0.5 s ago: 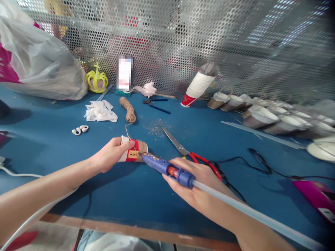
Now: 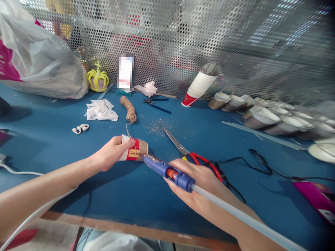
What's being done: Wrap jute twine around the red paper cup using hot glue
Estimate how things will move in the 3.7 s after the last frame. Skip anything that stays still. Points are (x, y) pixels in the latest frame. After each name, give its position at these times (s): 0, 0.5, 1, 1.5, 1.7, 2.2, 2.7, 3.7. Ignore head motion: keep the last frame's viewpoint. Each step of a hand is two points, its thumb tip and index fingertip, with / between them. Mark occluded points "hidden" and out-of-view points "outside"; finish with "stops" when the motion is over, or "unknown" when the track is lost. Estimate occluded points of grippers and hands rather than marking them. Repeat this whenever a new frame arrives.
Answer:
blue hot glue gun: (169, 172) (169, 174) (171, 173) (175, 163) (175, 159) (175, 161) (169, 172) (175, 157)
right hand: (173, 176)/(169, 176) (174, 177)/(168, 176) (173, 176)/(172, 179) (173, 166)/(173, 173) (171, 167)/(175, 174) (173, 168)/(172, 173) (170, 176)/(171, 180) (171, 164)/(174, 170)

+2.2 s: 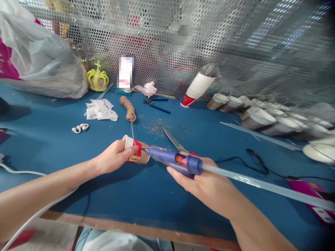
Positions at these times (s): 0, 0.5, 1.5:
blue hot glue gun: (175, 160) (169, 171) (174, 156)
right hand: (173, 166)/(172, 171) (169, 175)/(170, 179) (170, 163)/(174, 169)

